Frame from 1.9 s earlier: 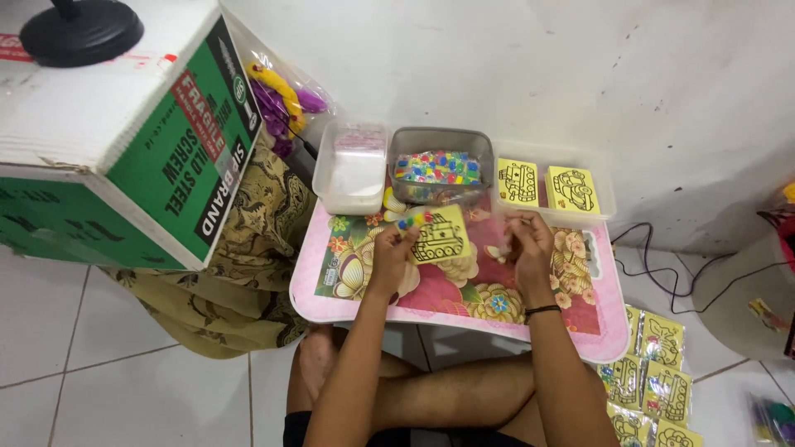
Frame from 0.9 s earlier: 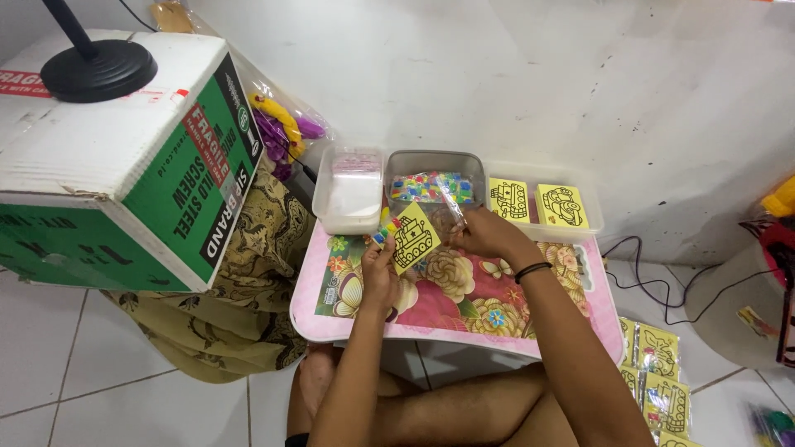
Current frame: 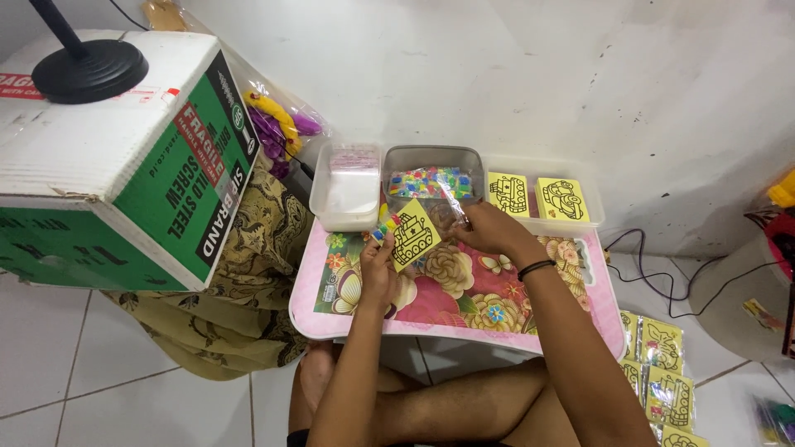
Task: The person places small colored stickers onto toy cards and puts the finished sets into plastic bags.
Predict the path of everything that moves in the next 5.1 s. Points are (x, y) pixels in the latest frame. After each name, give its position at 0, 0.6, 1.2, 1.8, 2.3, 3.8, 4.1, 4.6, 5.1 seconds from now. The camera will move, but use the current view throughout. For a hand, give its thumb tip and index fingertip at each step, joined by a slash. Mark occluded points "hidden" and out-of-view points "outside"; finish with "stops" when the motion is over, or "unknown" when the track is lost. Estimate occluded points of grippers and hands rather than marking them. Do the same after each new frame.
yellow tank card with colored sticker strip: (411, 233) (412, 233) (413, 238) (434, 254) (435, 257) stops
clear plastic bag: (439, 210) (439, 211) (486, 222) (485, 250) (483, 253) (483, 252) (489, 255) stops
left hand: (388, 235)/(393, 233) (389, 236)/(393, 233) (391, 238)/(395, 237) (413, 246)/(417, 250) (416, 248)/(420, 251) stops
right hand: (454, 236)/(468, 236) (455, 230)/(471, 231) (516, 223)/(512, 220) (507, 252)/(503, 250) (502, 267)/(502, 262) (503, 256)/(505, 256) (517, 253)/(516, 247) (512, 259)/(511, 247) (518, 253)/(519, 249)

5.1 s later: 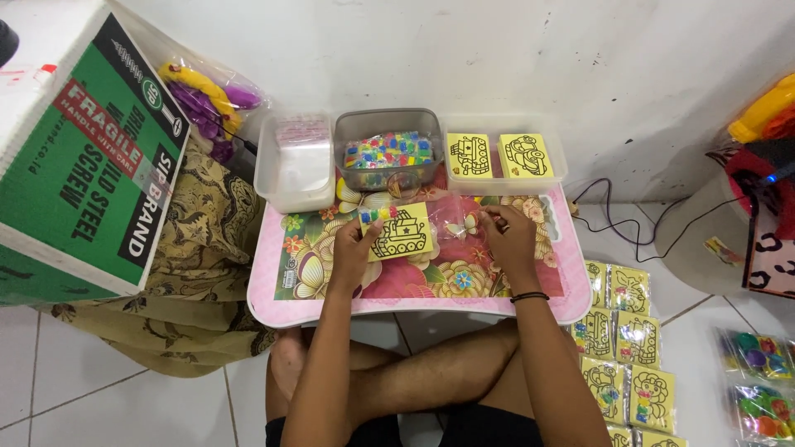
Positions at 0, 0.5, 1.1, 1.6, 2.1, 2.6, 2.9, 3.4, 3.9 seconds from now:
right hand: (482, 215)/(482, 211) (485, 219)/(488, 218) (483, 223)/(484, 207) (468, 228)/(477, 209) (481, 216)/(483, 212) (481, 222)/(486, 219) (479, 222)/(483, 220) (481, 216)/(479, 213) (463, 235)/(463, 227)

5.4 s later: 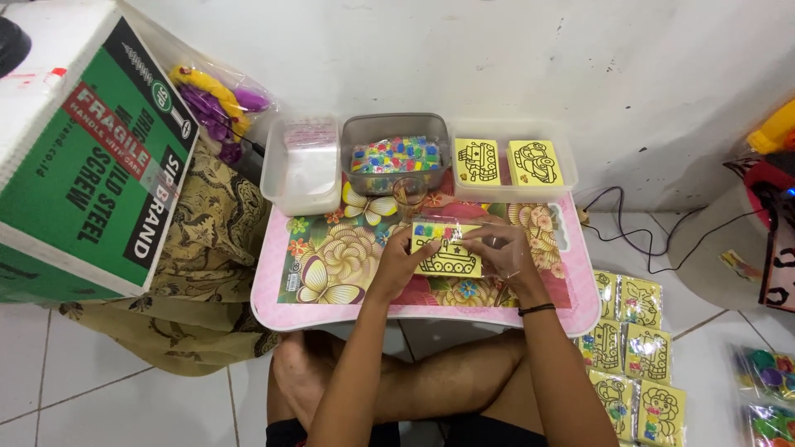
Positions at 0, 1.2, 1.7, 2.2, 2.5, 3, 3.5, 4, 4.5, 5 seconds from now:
yellow tank card with colored sticker strip: (446, 248) (444, 248) (442, 246) (444, 248) (445, 246) (435, 232) (462, 228) (464, 249) (457, 242) (457, 242)
clear plastic bag: (484, 248) (480, 247) (477, 244) (476, 247) (473, 245) (464, 231) (469, 221) (465, 239) (455, 234) (456, 235)
left hand: (436, 244)/(435, 239) (434, 240)/(431, 233) (431, 239)/(427, 232) (432, 241)/(431, 233) (432, 240)/(431, 233) (425, 230)/(424, 226) (432, 231)/(435, 240) (444, 254)/(441, 228) (440, 244)/(435, 222) (443, 245)/(436, 225)
right hand: (462, 249)/(463, 239) (466, 246)/(469, 242) (470, 245)/(472, 239) (468, 249)/(463, 246) (476, 242)/(463, 247) (520, 225)/(508, 189) (498, 224)/(541, 187) (489, 226)/(525, 185) (481, 244)/(501, 190) (476, 242)/(498, 190)

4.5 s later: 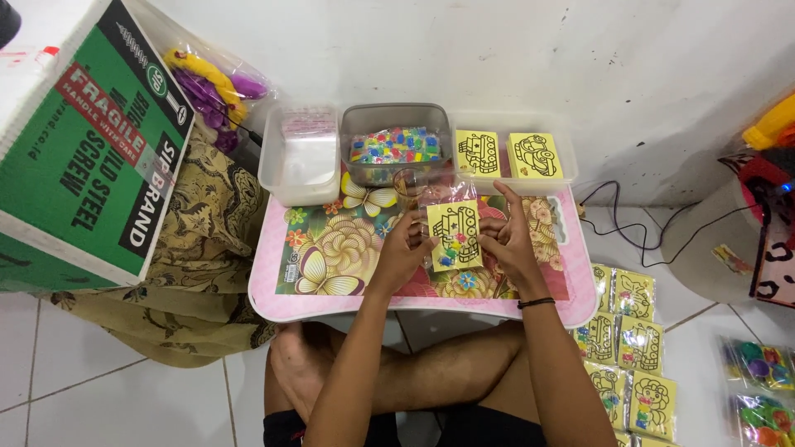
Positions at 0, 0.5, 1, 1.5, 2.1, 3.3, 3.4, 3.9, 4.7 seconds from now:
yellow tank card with colored sticker strip: (455, 235) (455, 235) (452, 236) (445, 228) (443, 227) (449, 245) (449, 245) (450, 248) (448, 251)
clear plastic bag: (453, 227) (454, 228) (451, 226) (444, 218) (442, 216) (448, 234) (448, 234) (449, 240) (448, 249)
left hand: (438, 237)/(433, 215) (442, 238)/(434, 218) (441, 239)/(434, 217) (430, 228)/(425, 208) (429, 227)/(423, 200) (421, 224)/(424, 205) (423, 225)/(426, 208) (422, 221)/(426, 211) (422, 219)/(430, 216)
right hand: (479, 237)/(500, 183) (474, 235)/(497, 183) (469, 235)/(495, 184) (471, 234)/(488, 183) (466, 235)/(480, 187) (471, 233)/(473, 205) (472, 232)/(473, 205) (471, 234)/(471, 212) (472, 229)/(470, 216)

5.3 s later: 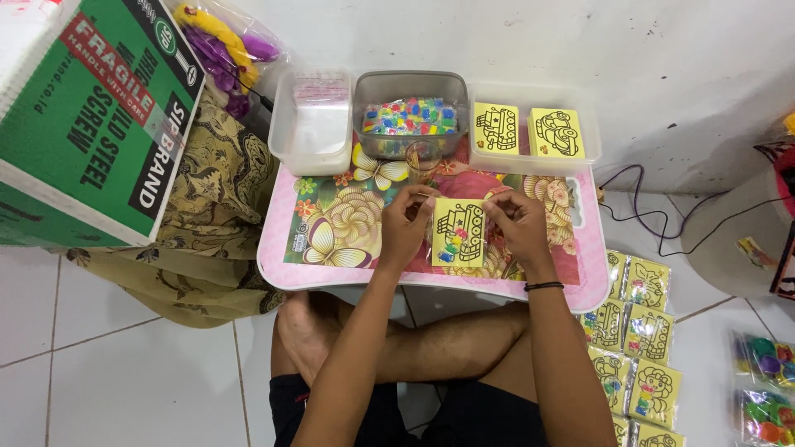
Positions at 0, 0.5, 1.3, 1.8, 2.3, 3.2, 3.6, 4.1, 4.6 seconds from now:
left hand: (431, 198)/(434, 193) (430, 200)/(430, 190) (418, 202)/(428, 193) (444, 214)/(452, 206) (448, 216)/(453, 211) (440, 211)/(441, 200) (441, 215)/(442, 205) (436, 204)/(440, 196) (444, 213)/(443, 207)
right hand: (484, 205)/(485, 204) (489, 202)/(491, 203) (488, 204)/(488, 205) (477, 211)/(480, 211) (466, 210)/(473, 203) (466, 214)/(475, 198) (465, 218)/(478, 208) (473, 214)/(485, 201) (485, 208)/(495, 193)

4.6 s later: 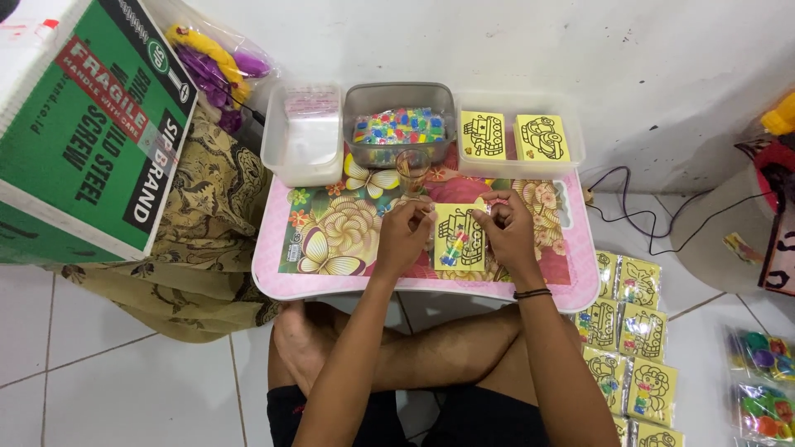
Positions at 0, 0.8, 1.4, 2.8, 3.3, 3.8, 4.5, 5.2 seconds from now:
yellow tank card with colored sticker strip: (460, 237) (455, 228) (457, 225) (483, 216) (593, 247) (674, 340) (650, 343) (597, 306)
clear plastic bag: (460, 236) (455, 228) (457, 225) (483, 216) (593, 247) (674, 340) (650, 343) (597, 306)
left hand: (436, 218)/(435, 212) (430, 214)/(432, 215) (436, 216)/(433, 221) (436, 221)/(435, 226) (429, 211)/(430, 218) (425, 211)/(423, 223) stops
right hand: (475, 212)/(485, 198) (480, 217)/(485, 193) (482, 215)/(492, 189) (508, 202)/(505, 212) (628, 245)/(623, 252) (708, 343)/(702, 350) (682, 343)/(674, 351) (626, 296)/(618, 299)

